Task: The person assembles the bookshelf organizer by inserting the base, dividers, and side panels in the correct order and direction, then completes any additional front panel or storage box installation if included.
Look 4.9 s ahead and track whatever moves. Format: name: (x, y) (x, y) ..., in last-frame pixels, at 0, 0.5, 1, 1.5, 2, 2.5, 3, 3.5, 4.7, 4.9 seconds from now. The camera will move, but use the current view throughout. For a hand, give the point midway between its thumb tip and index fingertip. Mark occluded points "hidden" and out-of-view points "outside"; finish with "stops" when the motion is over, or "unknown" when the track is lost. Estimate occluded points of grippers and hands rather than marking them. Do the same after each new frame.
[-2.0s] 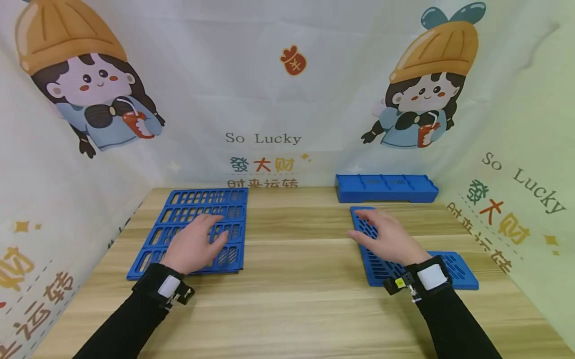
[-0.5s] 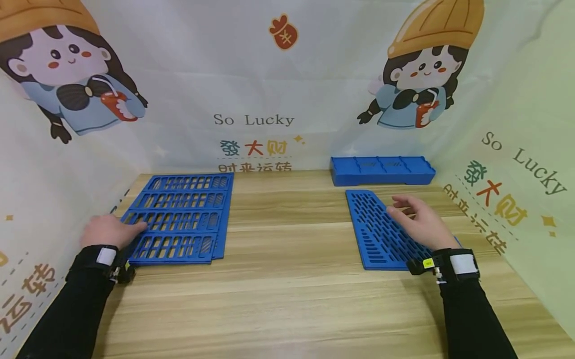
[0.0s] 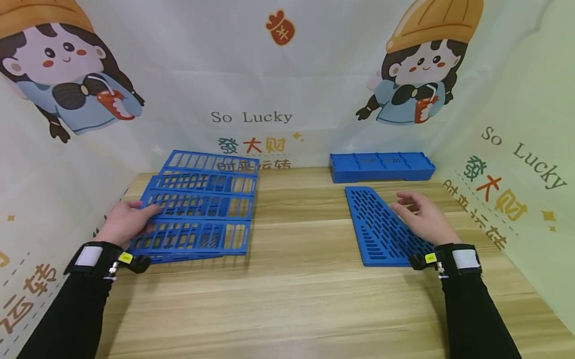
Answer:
blue slotted base panel: (226, 220) (278, 225) (286, 234) (287, 235) (296, 252) (294, 252) (286, 252) stops
blue L-shaped perforated divider: (385, 233) (385, 233) (385, 231) (390, 217) (361, 169) (343, 166) (346, 167) (351, 169) (335, 170) (333, 169)
right hand: (379, 198) (377, 225) (382, 230) (387, 223) (364, 183) (348, 175) (355, 176) (359, 176) (341, 176) (339, 176)

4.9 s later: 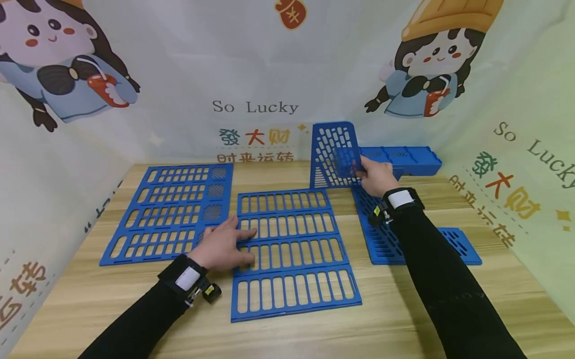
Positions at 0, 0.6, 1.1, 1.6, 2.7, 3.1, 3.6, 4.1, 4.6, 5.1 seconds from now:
blue L-shaped perforated divider: (341, 164) (343, 165) (343, 163) (339, 159) (336, 161) (343, 166) (343, 164) (334, 156) (337, 161) (328, 162)
left hand: (252, 239) (250, 236) (247, 233) (248, 233) (286, 246) (285, 246) (284, 245) (278, 244) (278, 245) unknown

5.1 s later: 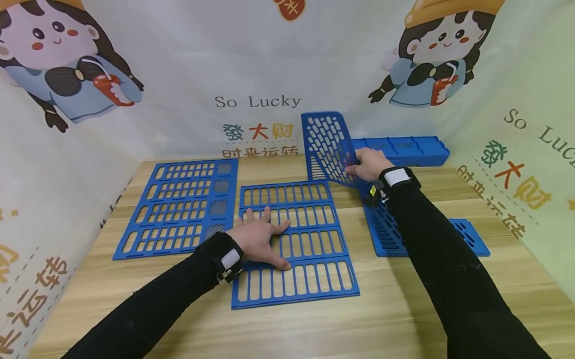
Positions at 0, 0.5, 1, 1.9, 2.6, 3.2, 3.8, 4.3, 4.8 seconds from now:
blue slotted base panel: (290, 238) (290, 238) (290, 238) (290, 238) (290, 238) (290, 238) (290, 238) (290, 238) (305, 237)
blue L-shaped perforated divider: (332, 156) (345, 155) (333, 157) (335, 148) (339, 154) (337, 160) (349, 159) (344, 155) (293, 159)
right hand: (340, 168) (351, 165) (342, 167) (338, 157) (342, 166) (337, 168) (351, 165) (344, 167) (304, 173)

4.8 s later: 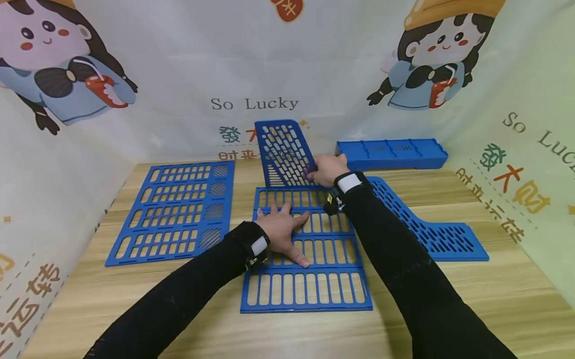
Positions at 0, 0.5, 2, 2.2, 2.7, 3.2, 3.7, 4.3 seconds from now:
blue L-shaped perforated divider: (290, 162) (278, 161) (276, 155) stops
blue L-shaped perforated divider: (402, 221) (402, 221) (395, 227) (395, 217) (368, 179) (377, 173) (380, 169) (372, 172)
left hand: (303, 232) (305, 233) (274, 245) (273, 244) (269, 242) stops
right hand: (302, 176) (290, 175) (393, 225) (395, 212) (366, 177) (375, 180) (374, 174) (370, 176)

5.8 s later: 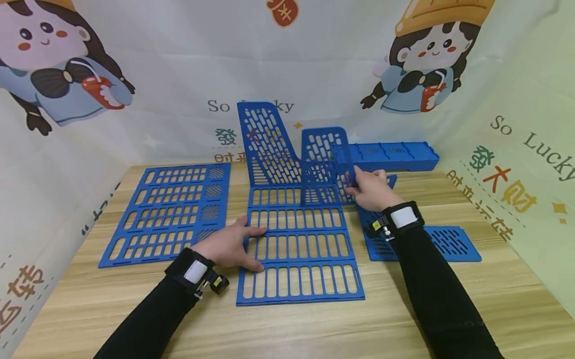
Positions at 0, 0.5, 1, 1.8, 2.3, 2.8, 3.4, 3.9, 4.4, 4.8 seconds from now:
blue slotted base panel: (296, 239) (293, 238) (292, 238) (290, 234) (288, 222) stops
blue L-shaped perforated divider: (272, 155) (261, 148) (262, 135) (260, 133) (258, 123) stops
blue L-shaped perforated divider: (331, 176) (303, 174) (266, 175) (264, 174) (263, 164) stops
blue L-shaped perforated divider: (385, 241) (385, 241) (385, 241) (385, 241) (385, 241) (394, 227) (392, 219) (394, 204) (371, 174) (364, 175)
left hand: (261, 242) (259, 242) (256, 240) (257, 239) (255, 230) (254, 229) unknown
right hand: (340, 177) (310, 179) (278, 178) (332, 167) (378, 208) (380, 216) (385, 203) (390, 189) (368, 171) (363, 177)

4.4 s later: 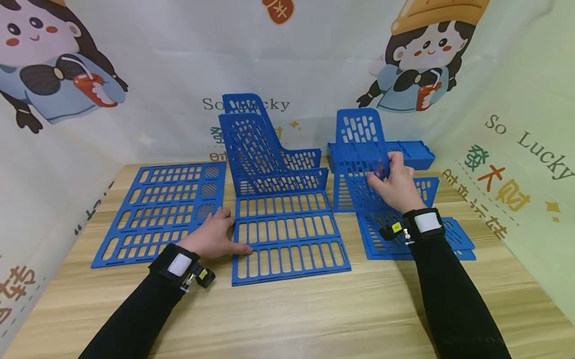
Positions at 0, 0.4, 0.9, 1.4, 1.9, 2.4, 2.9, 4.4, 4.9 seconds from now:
blue L-shaped perforated divider: (366, 173) (359, 174) (354, 181) (302, 185) (258, 188) (257, 188) (256, 187) stops
blue L-shaped perforated divider: (386, 223) (386, 223) (386, 223) (386, 223) (386, 223) (386, 223) (386, 223) (392, 216) (375, 183)
right hand: (364, 170) (359, 176) (354, 192) (313, 195) (277, 200) (277, 198) (275, 197) (386, 210) (371, 191)

